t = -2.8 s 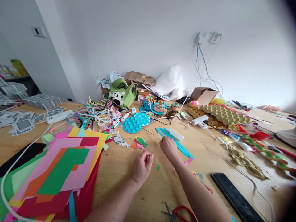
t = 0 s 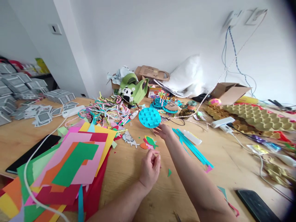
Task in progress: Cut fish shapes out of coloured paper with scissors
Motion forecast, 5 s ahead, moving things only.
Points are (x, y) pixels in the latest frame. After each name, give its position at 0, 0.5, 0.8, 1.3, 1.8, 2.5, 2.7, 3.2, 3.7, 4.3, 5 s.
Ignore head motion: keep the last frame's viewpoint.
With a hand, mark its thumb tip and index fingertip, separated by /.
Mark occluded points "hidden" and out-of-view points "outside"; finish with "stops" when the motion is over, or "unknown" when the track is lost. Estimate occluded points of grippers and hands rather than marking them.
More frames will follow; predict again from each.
blue egg-carton disc: (149, 117) (154, 121) (166, 179) (158, 197) stops
grey printed fish templates: (129, 139) (129, 139) (129, 139) (129, 139) (129, 139) (130, 135) (129, 134) (130, 135) (129, 139) (126, 138) (154, 128)
thin wooden stick: (157, 130) (157, 130) (157, 130) (140, 126) (141, 119) (141, 123) stops
left hand: (160, 155)/(159, 155) (150, 148)/(151, 149) (134, 138)/(134, 139) (119, 136)/(124, 136) (116, 135)/(120, 136) (116, 135)/(119, 135) (116, 134)/(119, 135) (117, 135)/(119, 135) (118, 134)/(120, 135) (121, 134)/(124, 134) (123, 135)/(124, 133)
right hand: (157, 122)/(155, 123) (164, 128)/(165, 128) (176, 165)/(179, 170) (145, 135)/(149, 138) (133, 130)/(138, 126) (130, 138)/(134, 131) (129, 135)/(131, 132) (132, 140)/(135, 138) (131, 143)/(134, 136) (128, 141)/(128, 139) (151, 128)/(152, 125)

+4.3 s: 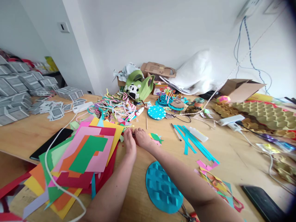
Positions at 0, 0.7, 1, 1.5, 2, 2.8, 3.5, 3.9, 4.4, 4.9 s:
blue egg-carton disc: (164, 187) (164, 187) (164, 187) (164, 187) (164, 187) (164, 187) (166, 187) (159, 170) (155, 155) (155, 154)
grey printed fish templates: (134, 133) (160, 124) (160, 124) (163, 126) stops
stack of coloured paper fish: (156, 141) (156, 141) (156, 141) (156, 141) (154, 132) (159, 138) stops
left hand: (128, 129)/(131, 129) (130, 130)/(131, 128) (131, 130)/(131, 129) (133, 130)/(133, 129) (134, 130)/(133, 129) (158, 139)/(156, 138) (150, 170)/(148, 169) (143, 158)/(142, 158) (141, 147)/(140, 147) (141, 149)/(139, 150)
right hand: (135, 135)/(134, 134) (157, 124)/(157, 121) (160, 125)/(160, 121) (156, 147)/(156, 134) (152, 135)/(154, 131) (195, 187)/(191, 182) (193, 188)/(186, 182) (183, 171)/(178, 168) (172, 153)/(172, 154) (171, 152)/(172, 153)

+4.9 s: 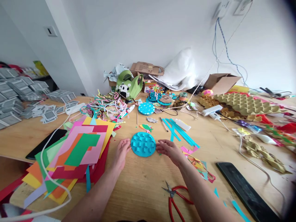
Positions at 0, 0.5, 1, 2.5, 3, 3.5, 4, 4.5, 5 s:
blue egg-carton disc: (143, 144) (143, 143) (143, 138) (147, 109) stops
stack of coloured paper fish: (145, 128) (145, 128) hidden (143, 132) (143, 139) (146, 137) stops
green paper fish: (147, 127) (147, 127) (147, 127) (146, 132) (147, 134) (149, 137) stops
left hand: (130, 141)/(129, 142) (130, 141)/(129, 142) (127, 140)/(127, 140) (131, 142)/(129, 141) (134, 145)/(133, 143) (141, 160)/(143, 154) (138, 159)/(141, 153) (139, 158)/(142, 153) (139, 155)/(140, 151)
right hand: (157, 141)/(158, 142) (154, 141)/(156, 140) (154, 136)/(157, 134) (146, 134)/(141, 132) (140, 131)/(136, 130) (122, 144)/(116, 143) (132, 163)/(128, 150) (180, 175)/(178, 165) (184, 164)/(181, 156)

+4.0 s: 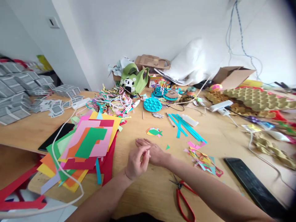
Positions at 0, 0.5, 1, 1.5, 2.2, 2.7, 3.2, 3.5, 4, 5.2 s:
stack of coloured paper fish: (153, 132) (153, 132) (153, 132) (153, 132) (153, 132) (151, 131) (155, 152) (165, 155) (166, 150) (167, 152)
green paper fish: (155, 132) (155, 132) (155, 132) (155, 132) (155, 132) (154, 130) (156, 152) (169, 158) stops
red-handled scissors: (183, 193) (183, 193) (183, 193) (187, 195) (188, 158) (189, 155) stops
white glue bottle: (190, 120) (190, 120) (190, 120) (190, 120) (190, 120) (190, 120) (190, 120) (190, 120) hidden (197, 142)
pile of coloured paper scraps: (203, 160) (202, 157) (200, 160) (212, 169) stops
left hand: (147, 153)/(151, 147) (148, 152)/(150, 147) (147, 150)/(148, 145) (148, 150)/(148, 146) (148, 150)/(149, 146) (148, 150)/(151, 147) (148, 150)/(150, 146) (147, 149)/(150, 146) (147, 150)/(150, 146) (167, 169)/(170, 158)
right hand: (139, 157)/(135, 144) (188, 170)/(185, 159) (192, 159)/(188, 151) (183, 203)/(182, 190) (194, 161)/(185, 157) (148, 137)/(148, 130) (153, 157)/(150, 149) (162, 161)/(159, 155) unknown

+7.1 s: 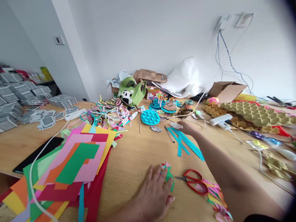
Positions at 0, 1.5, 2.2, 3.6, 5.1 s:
stack of coloured paper fish: (166, 171) (162, 173) (158, 176) (152, 167) (149, 162)
green paper fish: (170, 179) (164, 181) (157, 179) (151, 169) (158, 194)
pen with dark cap: (169, 134) (185, 142) (172, 156) (177, 152) (178, 155)
left hand: (174, 201)/(173, 180) (167, 193)/(166, 185) (151, 177)/(162, 169) (144, 167)/(156, 162) (156, 181)/(162, 191)
right hand: (174, 126)/(176, 122) (188, 150)/(185, 149) (172, 173)/(174, 173) (173, 172)/(172, 162) (176, 171)/(174, 166)

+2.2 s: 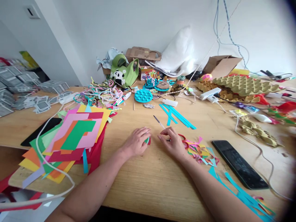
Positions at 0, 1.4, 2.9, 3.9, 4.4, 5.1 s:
stack of coloured paper fish: (148, 140) (144, 134) (140, 130) (140, 130) (138, 129) (145, 130)
green paper fish: (147, 141) (142, 135) (147, 149) (147, 152) stops
pen with dark cap: (160, 123) (165, 120) (165, 122) (131, 123) (121, 126) (124, 125)
left hand: (143, 142)/(152, 136) (137, 136)/(147, 131) (146, 143)/(151, 149) (135, 122)/(137, 124) (124, 121)/(125, 126) (127, 122)/(128, 126)
right hand: (159, 135)/(161, 136) (161, 136)/(160, 129) (163, 135)/(161, 131) (137, 142)/(132, 136) (142, 134)/(132, 136) (147, 133)/(145, 127)

